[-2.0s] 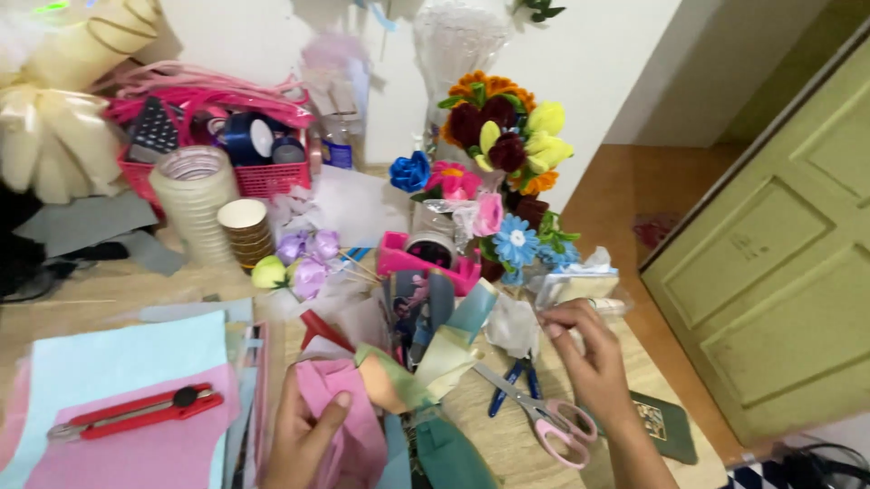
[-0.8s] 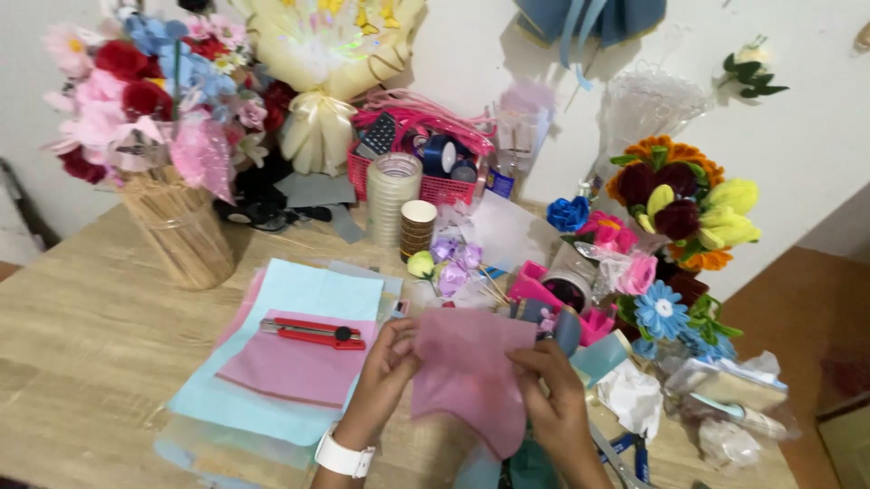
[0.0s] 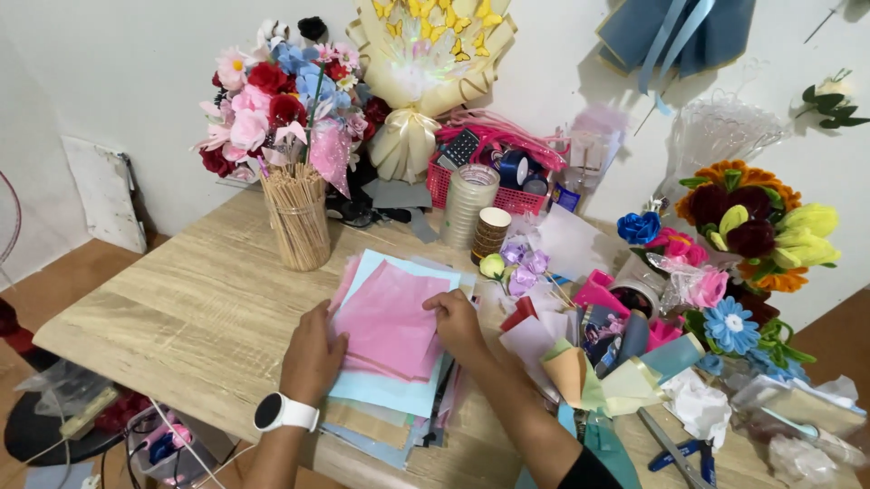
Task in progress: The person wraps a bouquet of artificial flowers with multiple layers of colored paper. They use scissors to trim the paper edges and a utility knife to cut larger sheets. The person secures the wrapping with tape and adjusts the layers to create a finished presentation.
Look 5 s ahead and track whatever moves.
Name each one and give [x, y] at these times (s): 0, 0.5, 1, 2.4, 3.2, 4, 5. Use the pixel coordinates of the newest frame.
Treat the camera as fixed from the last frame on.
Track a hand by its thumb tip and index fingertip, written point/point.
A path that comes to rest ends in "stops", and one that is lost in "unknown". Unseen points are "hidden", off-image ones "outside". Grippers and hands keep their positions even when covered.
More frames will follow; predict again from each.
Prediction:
bouquet wrapped in multicolored paper: [591, 387] [591, 387] [591, 387] [591, 387] [591, 387] [578, 389] [569, 389]
left hand: [343, 336]/[328, 302] [392, 370]/[367, 339] [394, 375]/[375, 337] [392, 376]/[370, 339] [368, 367]/[355, 342] [572, 425]/[572, 400] [548, 415]/[559, 405]
right hand: [442, 306]/[424, 305] [431, 328]/[419, 298] [407, 317]/[389, 300] [410, 309]/[403, 305] [408, 342]/[390, 301] [591, 414]/[583, 419] [628, 413]/[644, 391]

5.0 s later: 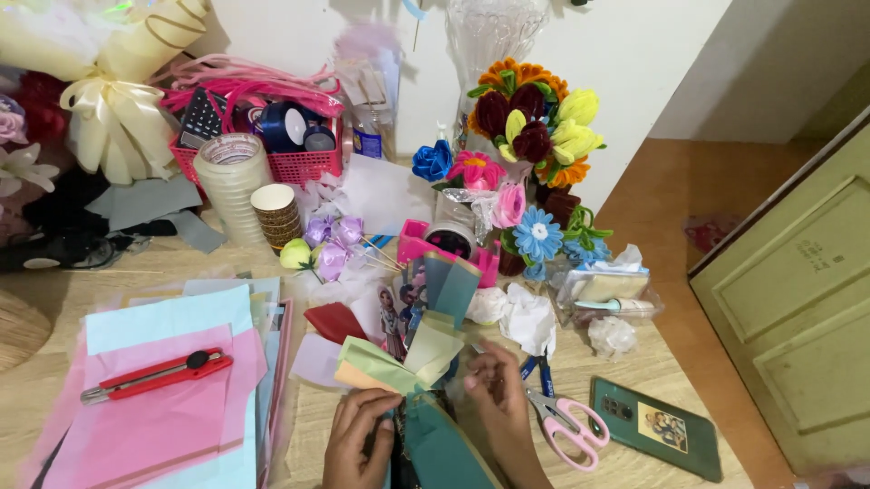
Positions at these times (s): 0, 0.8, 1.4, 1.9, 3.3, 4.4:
bouquet wrapped in multicolored paper: [411, 369] [402, 367] [392, 364] [386, 364] [379, 367] [413, 367]
piece of clear tape: hidden [434, 394] [439, 389] [459, 392] [614, 334] hidden
left hand: [388, 417]/[399, 398] [410, 423]/[410, 387] [384, 424]/[386, 390] [379, 420]/[363, 392] [377, 423]/[369, 392] [391, 436]/[393, 415]
right hand: [466, 377]/[480, 341] [445, 392]/[447, 400] [457, 392]/[458, 400] [478, 389]/[473, 392] [624, 333]/[627, 329] [404, 421]/[392, 409]

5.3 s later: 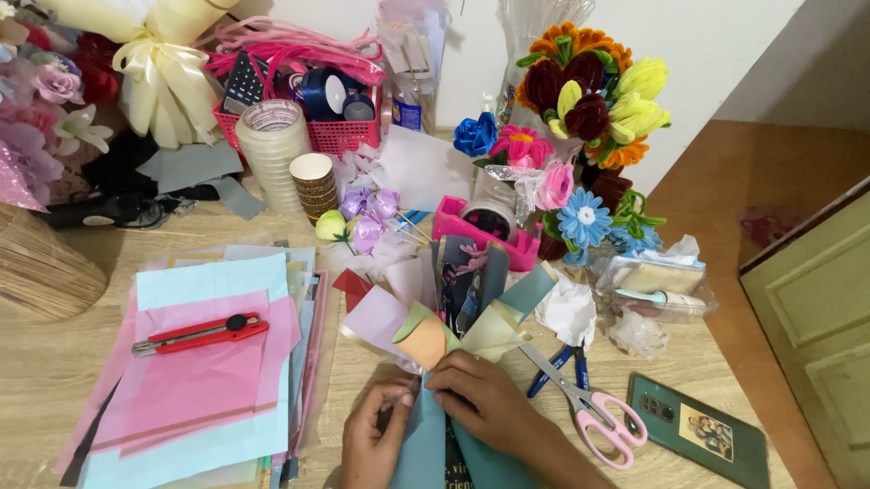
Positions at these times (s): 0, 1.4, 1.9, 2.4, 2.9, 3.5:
left hand: [406, 395]/[412, 396] [359, 388]/[367, 380] [414, 393]/[418, 387] [388, 389]/[395, 384] [448, 412]/[456, 408] [458, 373]/[464, 365]
right hand: [435, 392]/[425, 389] [444, 405]/[436, 399] [446, 406]/[440, 403] [457, 399]/[449, 396] [480, 421]/[474, 413] [645, 329]/[632, 309]

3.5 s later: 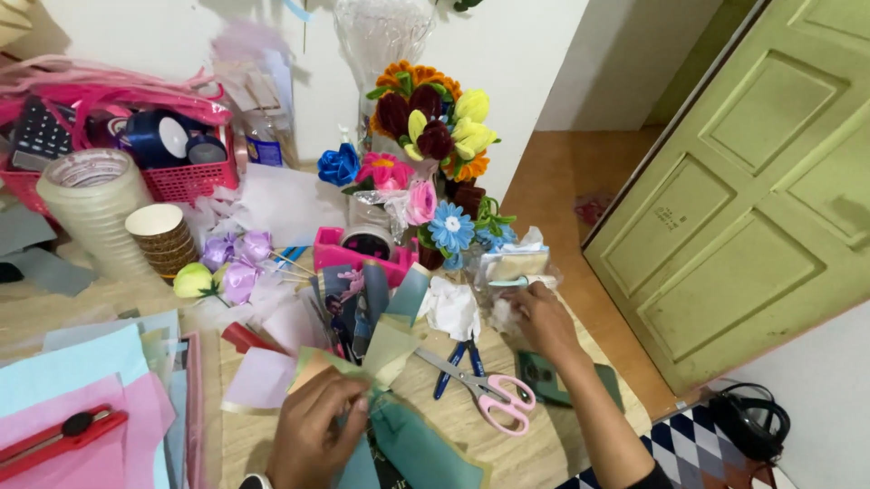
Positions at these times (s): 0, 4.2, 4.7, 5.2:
bouquet wrapped in multicolored paper: [360, 374] [308, 428] [314, 428] [317, 426]
left hand: [365, 396]/[370, 388] outside/[317, 483] outside/[330, 453] [338, 487]/[327, 451]
right hand: [520, 312]/[507, 297] outside/[359, 468] outside outside

